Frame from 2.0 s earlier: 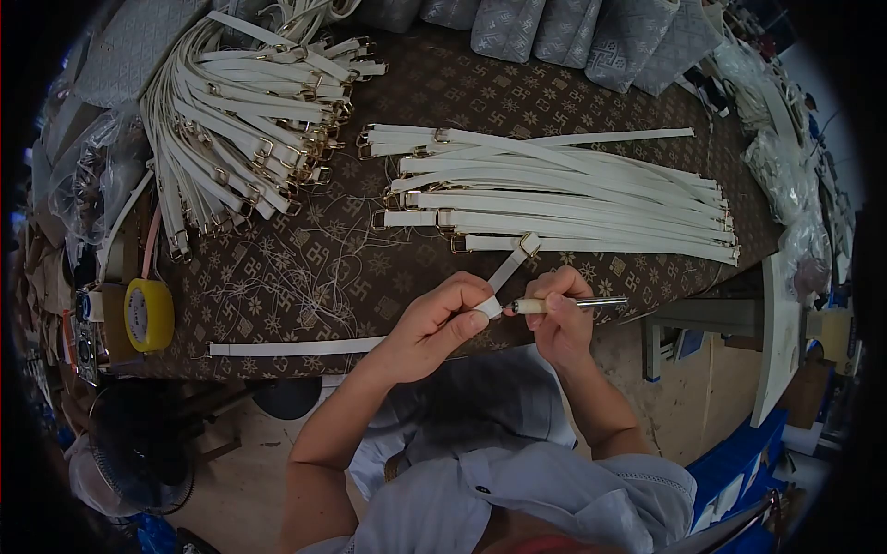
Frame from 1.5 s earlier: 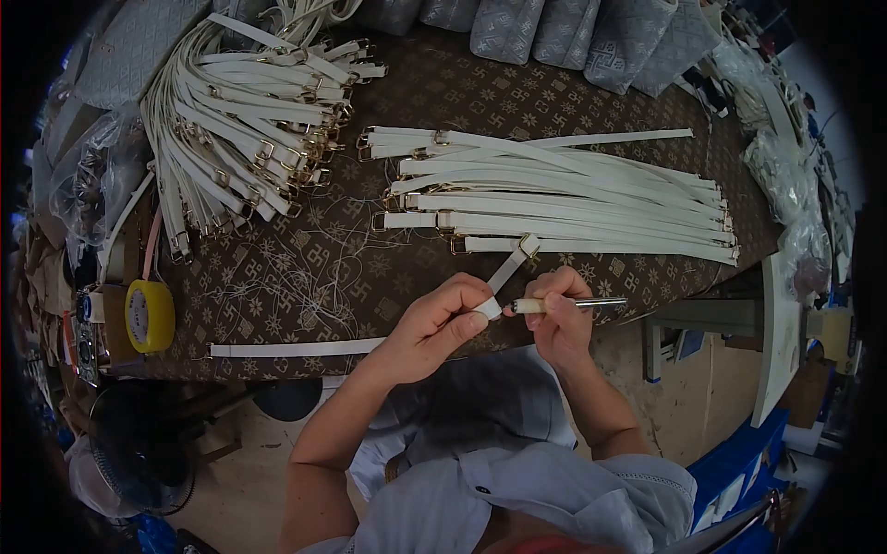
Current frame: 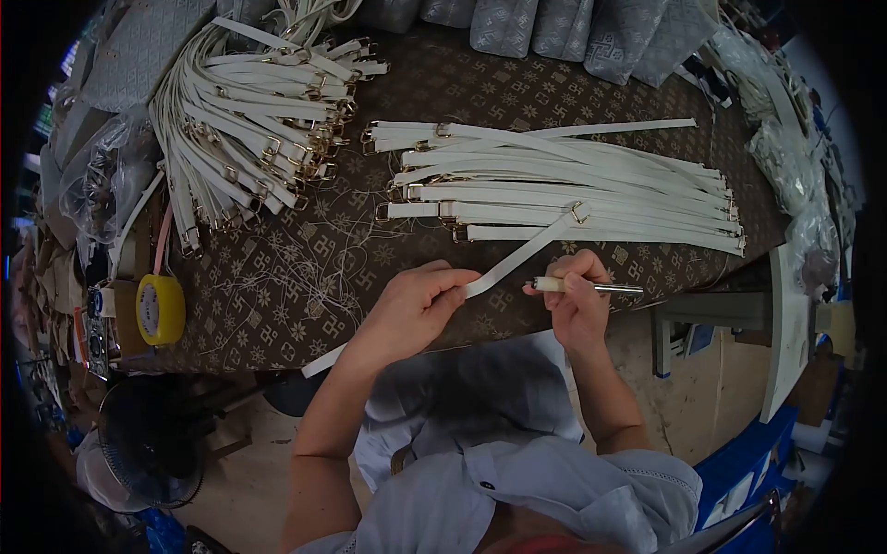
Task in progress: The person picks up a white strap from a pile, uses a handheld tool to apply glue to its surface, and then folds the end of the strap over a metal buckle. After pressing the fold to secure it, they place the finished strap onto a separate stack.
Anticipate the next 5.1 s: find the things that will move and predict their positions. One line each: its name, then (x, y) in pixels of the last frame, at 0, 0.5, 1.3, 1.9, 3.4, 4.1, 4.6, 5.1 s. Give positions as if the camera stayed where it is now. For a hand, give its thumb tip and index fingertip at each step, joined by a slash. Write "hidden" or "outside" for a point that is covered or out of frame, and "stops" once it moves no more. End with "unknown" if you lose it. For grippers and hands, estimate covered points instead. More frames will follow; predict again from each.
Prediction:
cream and silver pen-shaped tool: (583, 287) (560, 263) (553, 272) (579, 273) (663, 287) (666, 283) (633, 284) (625, 282)
white strap with gold buckles: (450, 295) (434, 319) (429, 296) (392, 294) (486, 289) (480, 273) (433, 292) (449, 289)
left hand: (462, 292)/(473, 277) (378, 351)/(388, 340) (320, 310)/(317, 288) (317, 310)/(316, 307) (381, 313)/(374, 306) (368, 298)/(382, 285) (387, 324)/(397, 306) (402, 324)/(411, 306)
right hand: (567, 277)/(561, 277) (560, 242)/(545, 242) (549, 256)/(539, 261) (575, 257)/(559, 255) (671, 278)/(662, 278) (674, 276)/(661, 271) (637, 273)/(627, 268) (633, 272)/(619, 264)

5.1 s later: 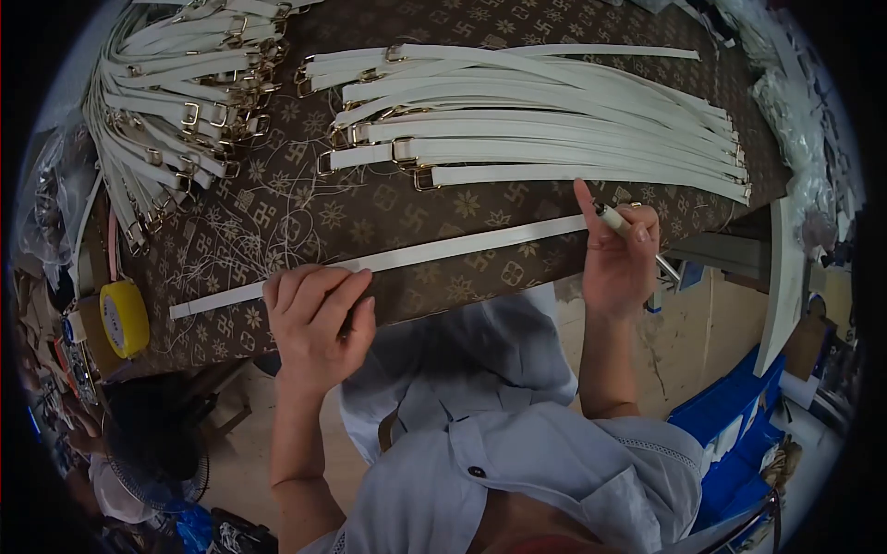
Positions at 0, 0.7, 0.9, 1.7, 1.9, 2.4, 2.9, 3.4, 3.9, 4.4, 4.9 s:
cream and silver pen-shaped tool: (635, 238) (641, 244) (643, 244) (641, 242) (643, 244) (640, 246) (627, 278) (604, 316) (602, 330) (575, 340) (602, 316)
white strap with gold buckles: (413, 255) (450, 247) (452, 246) (451, 246) (452, 251) (477, 310) (465, 353) (465, 343) (491, 328) (492, 334) (506, 338)
left hand: (362, 300)/(369, 278) (481, 267)/(510, 244) (479, 271)/(514, 249) (479, 265)/(509, 237) (484, 259)/(501, 230) (530, 323)/(527, 308) (517, 360)/(520, 353) (496, 347)/(504, 345) (485, 343)/(497, 340) (489, 349)/(501, 345) (496, 359)/(507, 352)
right hand: (645, 228)/(627, 215) (648, 232)/(626, 222) (649, 232)/(627, 221) (646, 233)/(626, 220) (647, 233)/(626, 220) (643, 233)/(626, 224) (634, 261)/(615, 258) (608, 311)/(591, 305) (569, 339)/(580, 306) (513, 335)/(522, 326) (555, 306)/(570, 287)

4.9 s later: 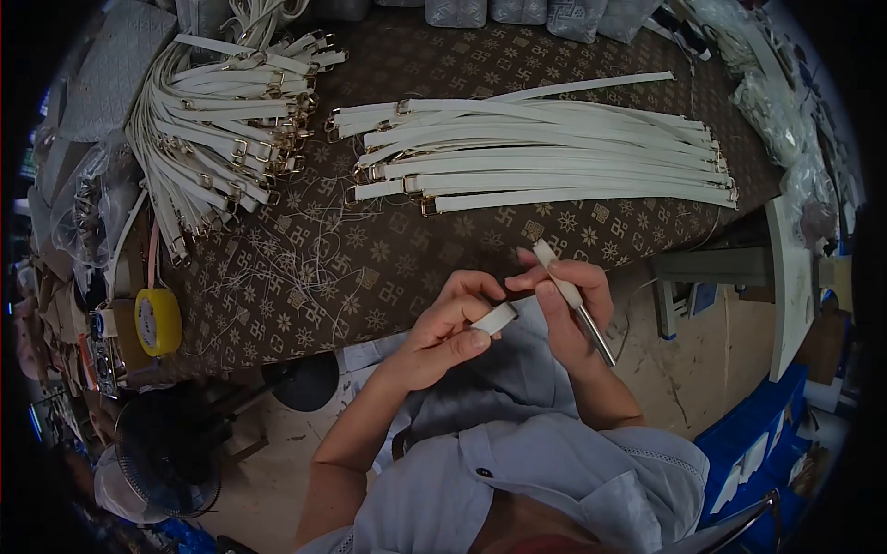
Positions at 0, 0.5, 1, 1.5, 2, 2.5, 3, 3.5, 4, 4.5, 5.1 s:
cream and silver pen-shaped tool: (572, 299) (735, 237) (758, 148) (716, 228) (638, 250) (567, 227) (569, 243) (551, 240) (548, 247) (545, 245) (558, 240)
white strap with gold buckles: (492, 321) (510, 283) (521, 121) hidden hidden hidden hidden hidden hidden hidden hidden
white strap with gold buckles: hidden hidden hidden (171, 139) (337, 255) (404, 280) (389, 275) (406, 278) (406, 284) (404, 288) (399, 270)
left hand: (484, 337)/(496, 336) (353, 335)/(365, 317) (465, 155)/(466, 117) (221, 138)/(224, 119) (501, 295)/(498, 268) (284, 288)/(270, 284) (410, 289)/(409, 266) (418, 296)/(412, 268) (414, 291)/(411, 281) (414, 290)/(413, 286) (412, 295)/(425, 268)
right hand: (532, 294)/(541, 275) (707, 190)/(724, 177) (742, 100)/(751, 87) (711, 203)/(708, 161) (611, 189)/(641, 165) (547, 197)/(554, 179) (566, 239)/(536, 211) (563, 224)/(509, 211) (555, 233)/(506, 217) (561, 235)/(509, 219) (572, 230)/(517, 211)

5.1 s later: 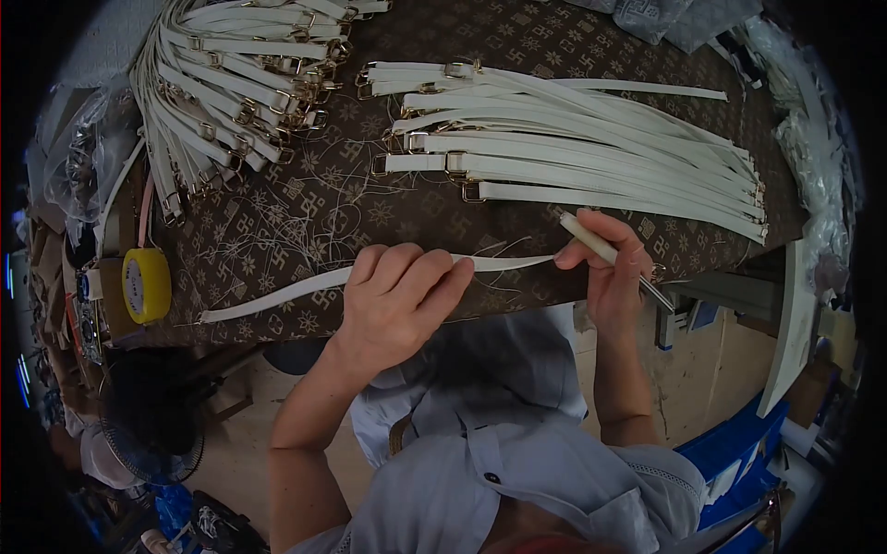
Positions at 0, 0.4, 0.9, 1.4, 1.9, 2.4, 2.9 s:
cream and silver pen-shaped tool: (617, 259) (604, 284) (598, 270) (596, 268) (592, 268) stops
white strap with gold buckles: (432, 265) (438, 281) (444, 280) (450, 281) (444, 278) (440, 281) (433, 283)
left hand: (442, 292)/(464, 265) (432, 312)/(458, 288) (491, 280)/(492, 264) (490, 267)/(492, 265) (473, 269)/(472, 272) (468, 266)/(463, 270) (388, 269)/(386, 256)
right hand: (637, 254)/(575, 216) (611, 268)/(563, 232) (607, 252)/(559, 221) (605, 251)/(557, 223) (595, 241)/(549, 220) (580, 244)/(550, 219) (590, 242)/(549, 220)

